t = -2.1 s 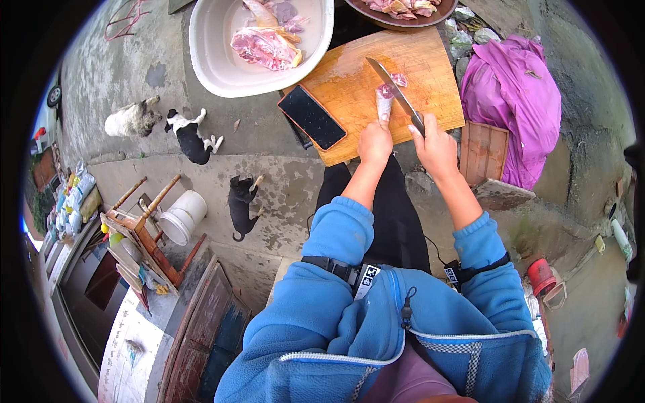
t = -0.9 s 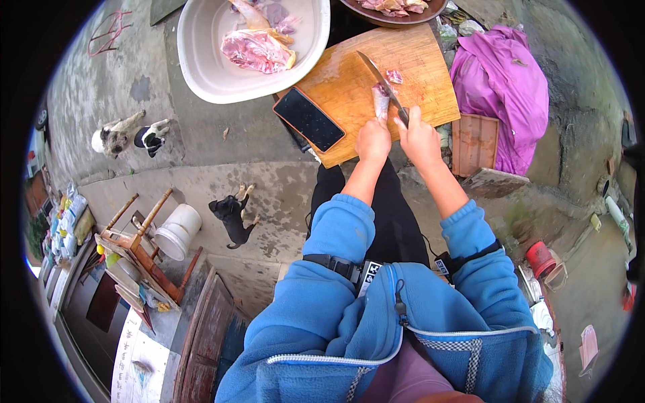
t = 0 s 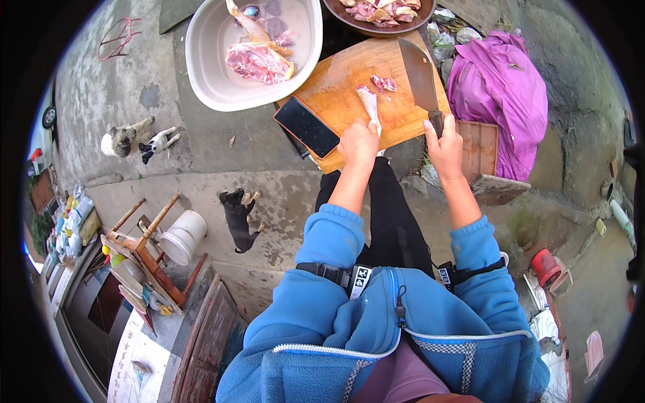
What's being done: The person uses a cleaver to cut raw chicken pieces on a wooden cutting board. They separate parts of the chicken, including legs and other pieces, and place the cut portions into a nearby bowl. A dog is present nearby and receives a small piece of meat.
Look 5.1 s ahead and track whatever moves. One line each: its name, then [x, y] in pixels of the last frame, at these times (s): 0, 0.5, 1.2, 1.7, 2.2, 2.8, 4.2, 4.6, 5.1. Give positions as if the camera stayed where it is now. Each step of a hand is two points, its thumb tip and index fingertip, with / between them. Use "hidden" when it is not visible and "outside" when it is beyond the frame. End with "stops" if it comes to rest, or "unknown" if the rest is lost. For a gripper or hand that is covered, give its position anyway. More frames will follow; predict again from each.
steel cleaver: [422, 85] [438, 98] [436, 97] [399, 93] [384, 89] [395, 77] [397, 84] [387, 96] [386, 69]
raw chicken drumstick: [369, 105] [373, 127] [365, 107] [381, 99] stops
left hand: [372, 118]/[362, 119] [385, 84]/[388, 76] [382, 127]/[358, 112] [391, 120]/[384, 124] [392, 120]/[383, 122] [393, 119]/[383, 121] [384, 122]/[388, 122] [382, 120]/[376, 125] [386, 120]/[378, 126]
right hand: [425, 121]/[435, 116] [442, 134]/[450, 129] [442, 132]/[449, 128] [415, 129]/[426, 121] [402, 121]/[416, 116] [405, 107]/[418, 105] [407, 119]/[422, 116] [402, 126]/[416, 122] [395, 121]/[412, 116]

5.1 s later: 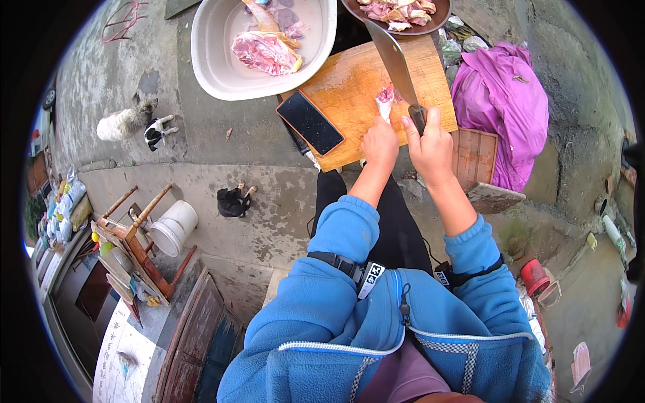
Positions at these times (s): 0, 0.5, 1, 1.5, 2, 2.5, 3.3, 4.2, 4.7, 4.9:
steel cleaver: [396, 71] [400, 70] [390, 104] [403, 90] [392, 102] [390, 77] [383, 99] [381, 104] [432, 98] [439, 106]
raw chicken drumstick: [385, 105] [383, 106] [382, 107] [386, 109] [383, 109] [383, 105] [379, 108] [377, 120] [367, 97] [369, 105]
left hand: [390, 121]/[381, 127] [388, 121]/[382, 127] [388, 121]/[382, 127] [387, 120]/[390, 125] [385, 120]/[380, 123] [388, 121]/[378, 123] [384, 118]/[378, 124] [376, 132]/[374, 137] [371, 114]/[368, 102] [395, 98]/[404, 88]
right hand: [401, 123]/[417, 119] [402, 118]/[418, 115] [399, 133]/[415, 130] [408, 123]/[424, 122] [404, 132]/[419, 128] [400, 123]/[416, 120] [395, 130]/[410, 127] [397, 135]/[411, 133] [433, 133]/[445, 133] [441, 140]/[451, 140]

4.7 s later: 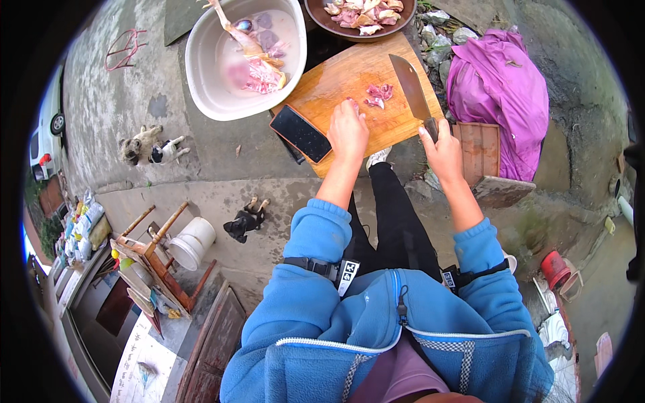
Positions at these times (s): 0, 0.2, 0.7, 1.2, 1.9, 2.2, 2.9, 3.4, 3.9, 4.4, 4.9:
steel cleaver: [414, 95] [423, 102] [432, 100] [427, 97] [397, 96] [388, 100] [383, 93] [382, 92] [376, 89] [386, 90] [379, 100]
raw chicken drumstick: [351, 103] [353, 110] [359, 130] [359, 130] [374, 104] [377, 108] [381, 111] [381, 111] stops
small cut chicken pieces: [379, 95] [377, 90] [379, 65] hidden hidden hidden hidden hidden hidden hidden hidden
left hand: [360, 119]/[355, 107] [380, 100]/[387, 89] [378, 67]/[378, 60] [353, 91]/[343, 83] [373, 115]/[370, 118] [382, 121]/[369, 123] [388, 125]/[376, 124] [388, 125]/[378, 123] [386, 122]/[377, 121] [382, 126]/[371, 127] [384, 123]/[371, 121]
right hand: [420, 129]/[433, 128] [429, 135]/[440, 133] [438, 134]/[447, 132] [435, 129]/[444, 127] [412, 130]/[423, 123] [401, 133]/[415, 130] [392, 123]/[408, 121] [392, 122]/[408, 120] [387, 123]/[404, 121] [394, 124]/[411, 124] [386, 134]/[403, 132]

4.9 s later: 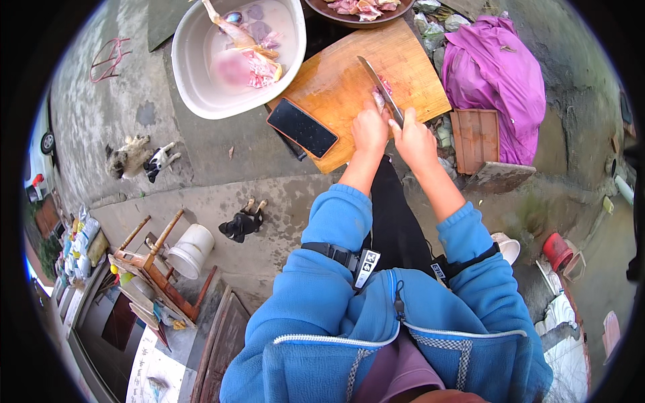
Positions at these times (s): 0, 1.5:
left hand: [387, 112]/[373, 112] [376, 106]/[371, 109]

